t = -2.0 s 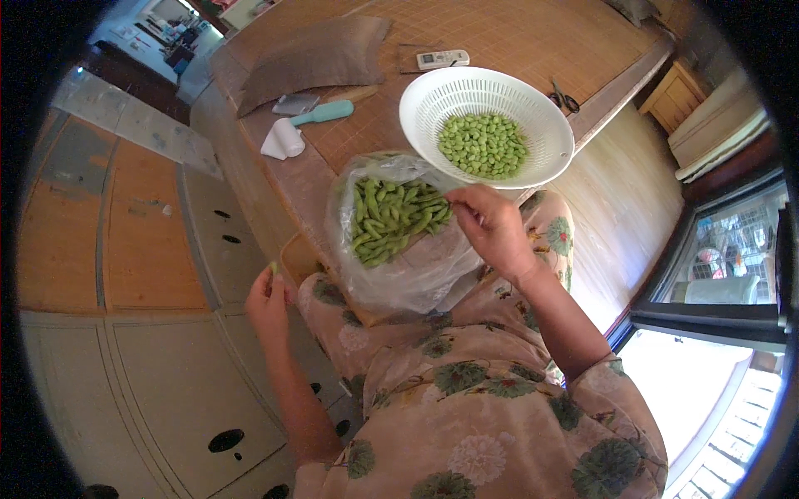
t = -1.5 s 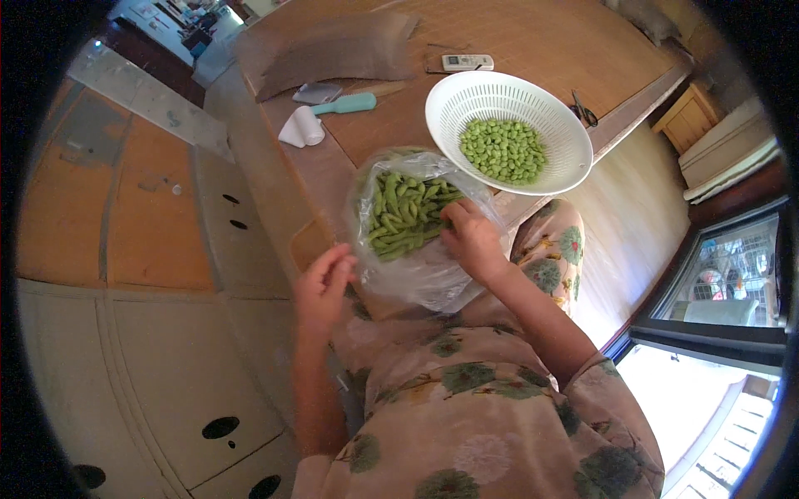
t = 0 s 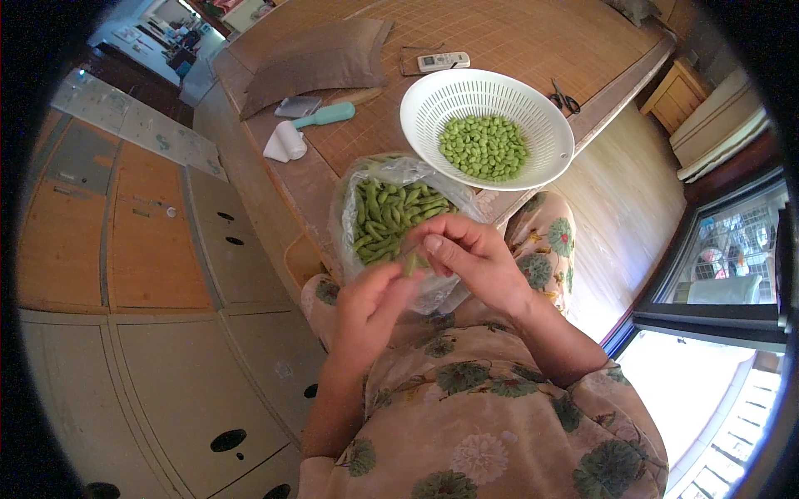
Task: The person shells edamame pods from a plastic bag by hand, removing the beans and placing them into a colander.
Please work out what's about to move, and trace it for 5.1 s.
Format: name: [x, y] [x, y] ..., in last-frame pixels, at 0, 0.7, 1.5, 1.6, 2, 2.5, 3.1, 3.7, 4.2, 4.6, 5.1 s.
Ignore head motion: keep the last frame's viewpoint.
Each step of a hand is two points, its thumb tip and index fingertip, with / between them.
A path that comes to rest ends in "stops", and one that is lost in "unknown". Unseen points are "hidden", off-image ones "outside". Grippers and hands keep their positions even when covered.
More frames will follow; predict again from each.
green edamame pod: [411, 262] [415, 283] [422, 276] [421, 277] [417, 277] [418, 260] [411, 262] [407, 261] [409, 260] [409, 266] [416, 265]
left hand: [406, 283]/[413, 273] [415, 297]/[406, 289] [418, 291]/[414, 279] [418, 291]/[413, 280] [416, 292]/[409, 283] [420, 273]/[409, 276] [403, 266]/[418, 274] [403, 268]/[412, 282] [404, 273]/[413, 280] [403, 281]/[420, 279] [411, 278]/[426, 279]
right hand: [425, 253]/[418, 244] [424, 291]/[423, 285] [435, 281]/[428, 276] [434, 282]/[429, 277] [427, 281]/[428, 277] [429, 263]/[423, 258] [427, 261]/[418, 260] [422, 268]/[413, 257] [426, 259]/[426, 247] [502, 179]/[501, 148] [450, 240]/[442, 233]

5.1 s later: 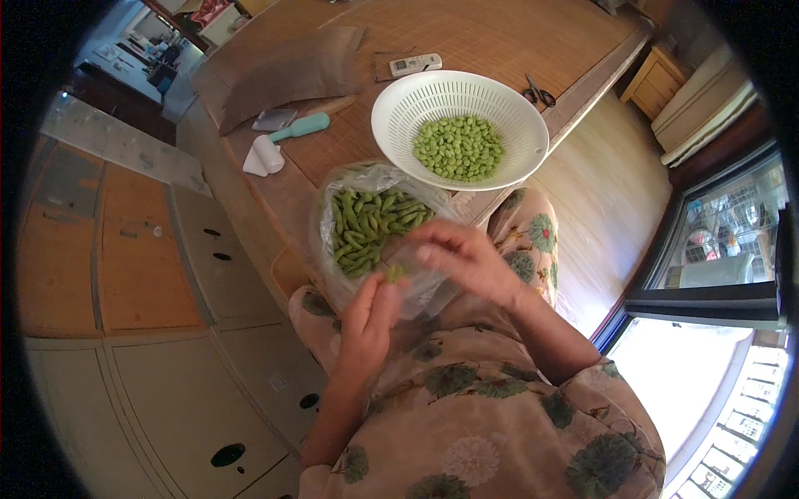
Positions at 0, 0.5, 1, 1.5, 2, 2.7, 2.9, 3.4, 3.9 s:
green edamame pod: [395, 272] [393, 283] [390, 292] [396, 288] [391, 286] [385, 286] [385, 285] [391, 281] [388, 287]
left hand: [390, 285]/[406, 285] [382, 290]/[398, 295] [370, 291]/[381, 327] [381, 288]/[398, 293] [386, 293]/[385, 282] [372, 280]/[387, 301] [373, 280]/[390, 296] [378, 281]/[391, 300] [371, 279]/[384, 292]
right hand: [427, 244]/[419, 238] [400, 282]/[390, 287] [404, 295]/[394, 290] [409, 289]/[388, 284] [400, 290]/[389, 283] [404, 283]/[394, 270] [405, 290]/[395, 275] [398, 296]/[394, 279] [393, 298]/[382, 277]

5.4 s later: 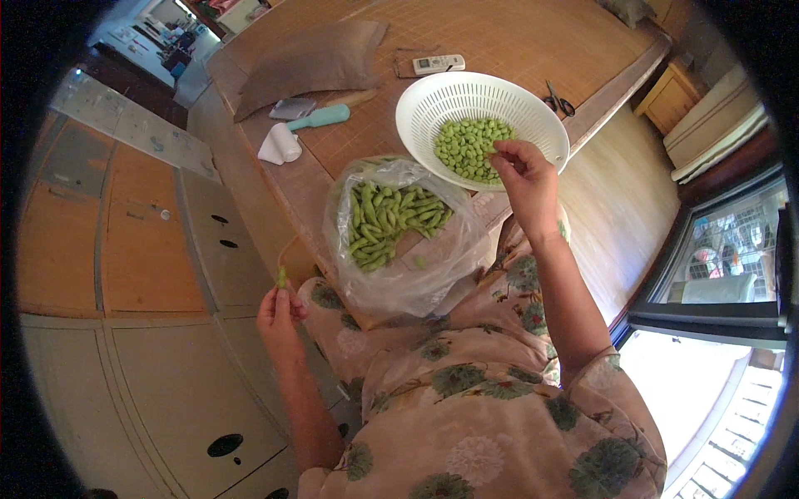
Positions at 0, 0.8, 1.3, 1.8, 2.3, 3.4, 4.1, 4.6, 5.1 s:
small green edamame pod: [419, 262] [419, 262] [405, 261] [391, 290] [395, 288] [399, 283] [386, 276] stops
left hand: [282, 291]/[288, 283] [295, 281]/[296, 272] [377, 286]/[379, 270] [390, 297]/[401, 283] [394, 299]/[393, 283] [393, 298]/[389, 282] [384, 284]/[389, 288] [382, 280]/[391, 303] [376, 269]/[389, 295]
right hand: [497, 163]/[496, 152] [438, 253]/[431, 246] [419, 266]/[416, 253] [406, 296]/[394, 283] [407, 292]/[397, 285] [408, 289]/[405, 286] [407, 282]/[398, 278] [401, 288]/[395, 285] [401, 284]/[394, 274]

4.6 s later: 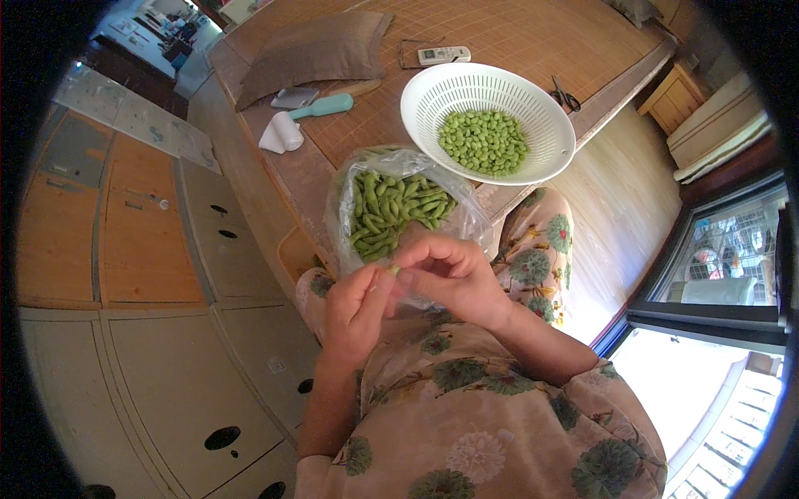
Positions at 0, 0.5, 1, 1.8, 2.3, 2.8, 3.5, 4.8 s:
small green edamame pod: [393, 269] [392, 265] [378, 266] hidden hidden hidden hidden hidden
left hand: [384, 271]/[392, 295] [377, 259]/[390, 286] [362, 265]/[377, 285] [268, 272]/[272, 273] [292, 264]/[293, 259] [351, 275]/[356, 268] [365, 279]/[374, 274] [396, 283]/[392, 266]
right hand: [404, 279]/[397, 275] [403, 275]/[396, 264] [431, 235]/[431, 222] [470, 206]/[462, 194] [408, 254]/[403, 248] [407, 249]/[403, 244] [427, 241]/[423, 237] [410, 274]/[408, 269]

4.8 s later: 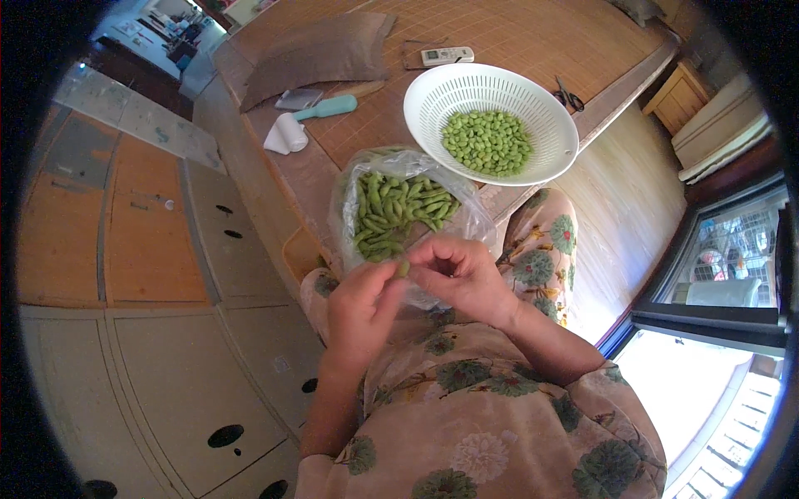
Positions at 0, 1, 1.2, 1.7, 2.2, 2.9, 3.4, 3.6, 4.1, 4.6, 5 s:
green edamame pod: [403, 267] [403, 269] [405, 270] [408, 270] [406, 266] [403, 263] [400, 267] [401, 269] [406, 269] [403, 269] [380, 267]
left hand: [400, 284]/[395, 267] [402, 284]/[395, 270] [404, 284]/[396, 271] [406, 284]/[401, 270] [398, 279]/[408, 278] [392, 272]/[406, 276] [388, 268]/[405, 282] [391, 272]/[406, 286] [395, 275]/[409, 287] [400, 282]/[406, 285] [372, 282]/[384, 274]
right hand: [414, 275]/[411, 270] [413, 273]/[408, 271] [415, 275]/[410, 269] [421, 271]/[417, 265] [423, 268]/[416, 265] [406, 285]/[406, 253] [406, 290]/[401, 261] [409, 285]/[400, 256] [413, 281]/[404, 255] [415, 273]/[410, 257] [479, 175]/[483, 159]

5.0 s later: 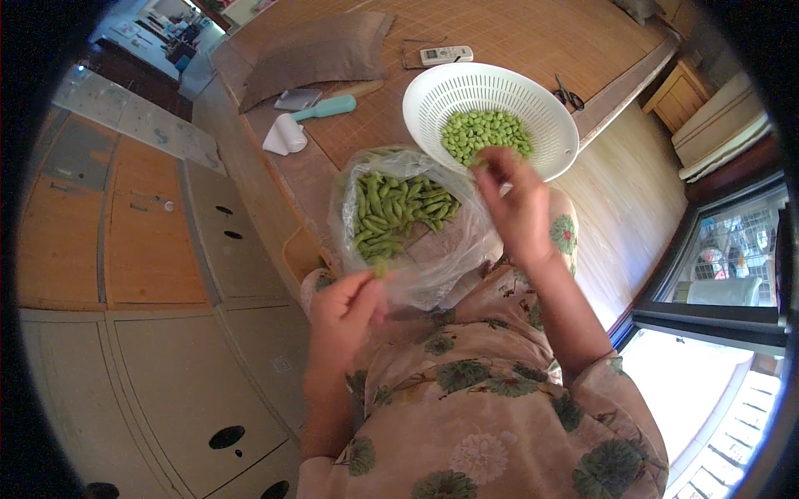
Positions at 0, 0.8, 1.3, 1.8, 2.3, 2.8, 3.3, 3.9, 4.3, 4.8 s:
green edamame pod: hidden hidden hidden hidden [387, 260] [405, 268] [412, 272] [417, 278] [420, 283] [421, 267]
left hand: [373, 282]/[385, 275] [279, 269]/[277, 261] [382, 265]/[378, 254] [381, 269]/[377, 258] [378, 257]/[384, 248] [394, 279]/[395, 265] [398, 284]/[406, 281] [406, 291]/[415, 287] [408, 288]/[425, 298] [415, 279]/[413, 273]
right hand: [481, 175]/[485, 158] [467, 213]/[461, 203] [421, 260]/[416, 254] [430, 263]/[425, 255] [413, 282]/[412, 268] [423, 273]/[415, 263] [421, 280]/[415, 269] [426, 284]/[423, 283] [428, 289]/[425, 285] [426, 274]/[426, 270]

